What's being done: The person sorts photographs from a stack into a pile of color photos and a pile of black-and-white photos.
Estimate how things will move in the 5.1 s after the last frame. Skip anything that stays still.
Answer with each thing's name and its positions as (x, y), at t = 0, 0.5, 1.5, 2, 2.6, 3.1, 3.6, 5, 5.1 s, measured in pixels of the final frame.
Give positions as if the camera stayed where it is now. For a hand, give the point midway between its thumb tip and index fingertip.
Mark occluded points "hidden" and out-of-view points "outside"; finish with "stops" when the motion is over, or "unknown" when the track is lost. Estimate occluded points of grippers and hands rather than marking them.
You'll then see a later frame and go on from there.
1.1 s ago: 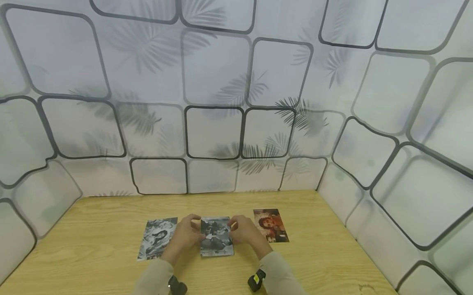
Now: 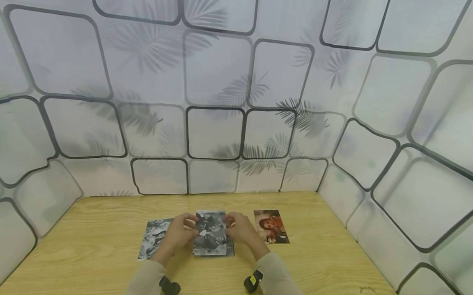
black-and-white photo of a group of people: (210, 234) (204, 231) (193, 232) (185, 233) (167, 233) (158, 235) (156, 235) (159, 239) (159, 239)
left hand: (198, 226) (192, 227) (181, 228) (173, 229) (155, 228) (146, 230) (145, 232) (159, 227) (164, 227)
right hand: (223, 226) (218, 224) (208, 226) (199, 227) (184, 227) (176, 231) (174, 231) (184, 231) (188, 230)

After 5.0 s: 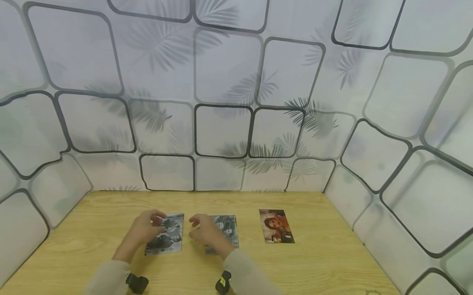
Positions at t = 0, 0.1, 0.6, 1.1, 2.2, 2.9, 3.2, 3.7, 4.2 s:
left hand: (165, 223) (171, 223) (187, 223) (201, 227) (209, 229) stops
right hand: (190, 227) (194, 226) (220, 219) (231, 221) stops

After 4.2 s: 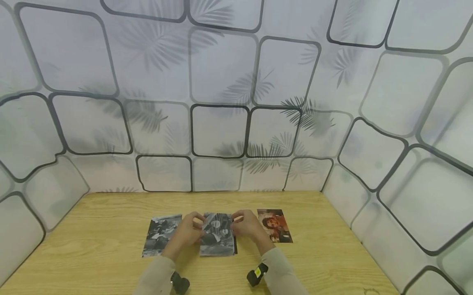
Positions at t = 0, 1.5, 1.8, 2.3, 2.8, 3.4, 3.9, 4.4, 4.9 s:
black-and-white photo of people against a streaked background: (217, 234) (209, 232) (201, 232) (183, 233) (170, 233) (164, 232) stops
left hand: (204, 227) (198, 226) (191, 226) (172, 227) (159, 227) (153, 227) (151, 229) stops
right hand: (230, 223) (220, 223) (212, 223) (194, 224) (182, 224) (177, 224) stops

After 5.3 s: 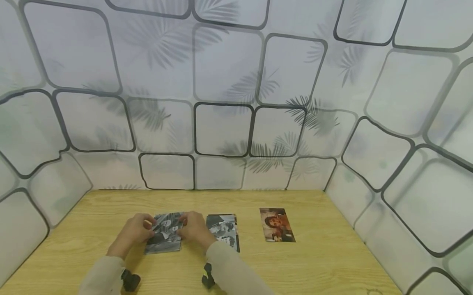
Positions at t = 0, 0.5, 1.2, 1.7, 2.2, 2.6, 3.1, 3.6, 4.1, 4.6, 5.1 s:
black-and-white photo with two large faces: (222, 233) (222, 233) (222, 233) (222, 233) (222, 233) (218, 239) (214, 231) (213, 231) (213, 231) (213, 230) (209, 227)
left hand: (154, 229) (159, 225) (194, 227) (204, 228) (205, 231) (205, 233) (204, 227) (203, 227) (203, 228) (203, 229) (200, 225)
right hand: (178, 226) (184, 222) (213, 219) (229, 221) (233, 226) (232, 228) (228, 222) (230, 222) (227, 224) (226, 224) (223, 222)

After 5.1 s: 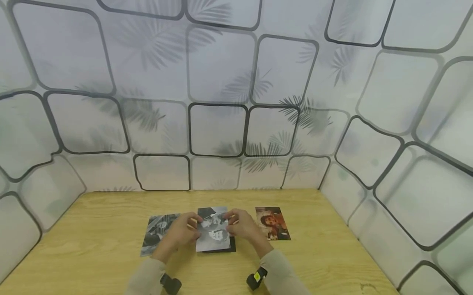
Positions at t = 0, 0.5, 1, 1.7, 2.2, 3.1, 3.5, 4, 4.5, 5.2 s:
black-and-white photo with two large faces: (213, 229) (199, 226) (180, 227) (165, 229) (161, 232) stops
dark color photo of a person in a suit: (225, 245) (225, 245) (225, 245) (225, 245) (225, 245) (225, 245) (225, 245) (225, 245) (225, 245) (219, 233)
left hand: (201, 229) (187, 227) (169, 226) (153, 227) (148, 230) (147, 231) (159, 223) (184, 224) (199, 228) (206, 230)
right hand: (224, 224) (211, 222) (193, 222) (180, 227) (177, 230) (178, 230) (186, 226) (202, 220) (221, 223) (230, 224)

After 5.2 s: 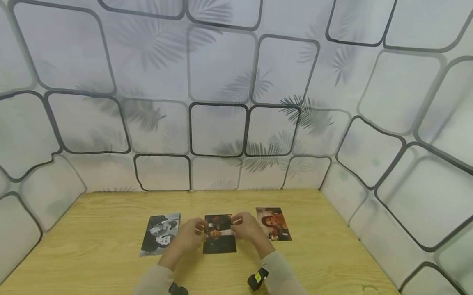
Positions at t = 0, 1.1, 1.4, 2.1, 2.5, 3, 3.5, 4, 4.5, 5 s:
dark color photo of a person in a suit: (220, 234) (220, 234) (219, 232) (224, 229) (238, 222) (256, 219) (267, 219) (271, 221) stops
left hand: (206, 230) (206, 230) (205, 231) (212, 231) (227, 225) (246, 219) (254, 218) (258, 221) (260, 223) (262, 222)
right hand: (231, 224) (232, 224) (231, 224) (235, 220) (249, 215) (268, 212) (277, 213) stops

